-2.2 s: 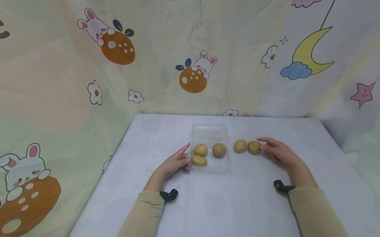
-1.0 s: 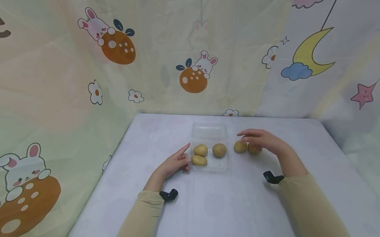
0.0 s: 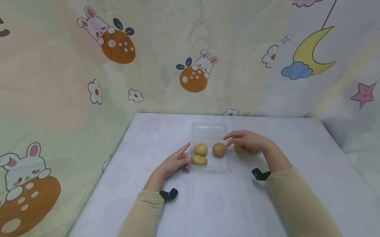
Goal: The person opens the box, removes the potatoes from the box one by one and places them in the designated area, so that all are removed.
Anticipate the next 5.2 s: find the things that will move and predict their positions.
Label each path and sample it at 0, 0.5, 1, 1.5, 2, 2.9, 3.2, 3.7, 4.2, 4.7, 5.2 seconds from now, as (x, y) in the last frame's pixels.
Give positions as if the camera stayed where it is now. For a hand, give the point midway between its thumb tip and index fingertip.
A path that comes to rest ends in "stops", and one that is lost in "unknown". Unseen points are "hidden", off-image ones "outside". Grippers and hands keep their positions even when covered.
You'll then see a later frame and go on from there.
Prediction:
round brown potato: (219, 150) (215, 151) (215, 151) (214, 151) (213, 153) (213, 153) (212, 154) (212, 155) (212, 154) (212, 153) (212, 150)
right hand: (229, 142) (222, 147) (221, 147) (218, 149) (214, 152) (212, 154) (212, 154) (212, 154) (212, 154) (212, 152) (212, 148)

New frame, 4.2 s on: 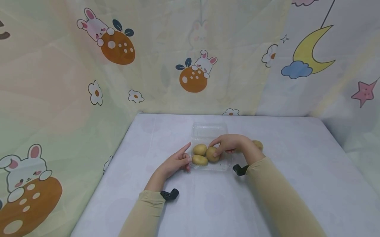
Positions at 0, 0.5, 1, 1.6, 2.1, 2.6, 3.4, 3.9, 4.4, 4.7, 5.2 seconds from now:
round brown potato: (213, 154) (212, 153) (212, 150) (215, 146) (224, 143) (244, 139) (265, 138) (271, 140) (271, 143) (270, 145) (269, 147)
right hand: (213, 154) (212, 152) (212, 148) (216, 145) (226, 142) (247, 138) (270, 136) (276, 139) (275, 142) (275, 143) (275, 146)

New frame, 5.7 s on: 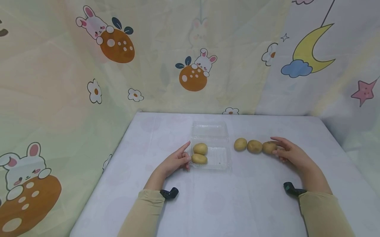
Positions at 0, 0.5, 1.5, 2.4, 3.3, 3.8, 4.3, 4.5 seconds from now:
right hand: (274, 145) (273, 148) (273, 147) (274, 145) (253, 134) (228, 139) (217, 144) (212, 145)

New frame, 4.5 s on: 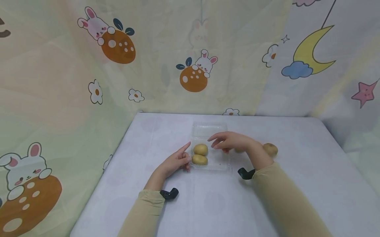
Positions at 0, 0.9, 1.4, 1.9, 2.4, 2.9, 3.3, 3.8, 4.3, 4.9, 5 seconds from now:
plump yellow potato: (201, 150) (201, 150) (200, 150) (200, 150) (200, 150) (200, 150) (200, 150) (200, 150) (201, 148) (208, 141) (211, 141)
right hand: (213, 146) (204, 149) (202, 149) (200, 150) (200, 150) (200, 150) (200, 150) (200, 150) (201, 147) (209, 142) (212, 141)

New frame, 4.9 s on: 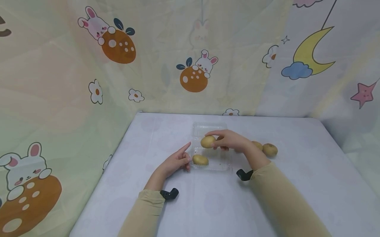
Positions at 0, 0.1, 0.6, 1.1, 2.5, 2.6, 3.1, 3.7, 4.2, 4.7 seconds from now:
plump yellow potato: (208, 142) (211, 141) (224, 143) (237, 146) (242, 159) stops
right hand: (209, 142) (212, 142) (226, 143) (239, 147) (245, 159) (244, 159) (245, 158) (245, 156) (246, 155) (248, 154)

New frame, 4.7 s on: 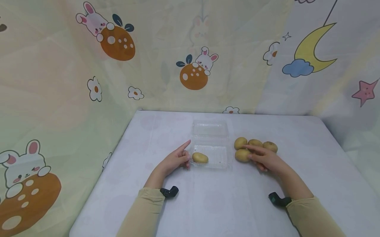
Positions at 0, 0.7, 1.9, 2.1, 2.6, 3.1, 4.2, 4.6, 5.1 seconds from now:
right hand: (248, 152) (248, 150) (225, 140) (220, 141) (209, 145) (205, 150) (204, 153) stops

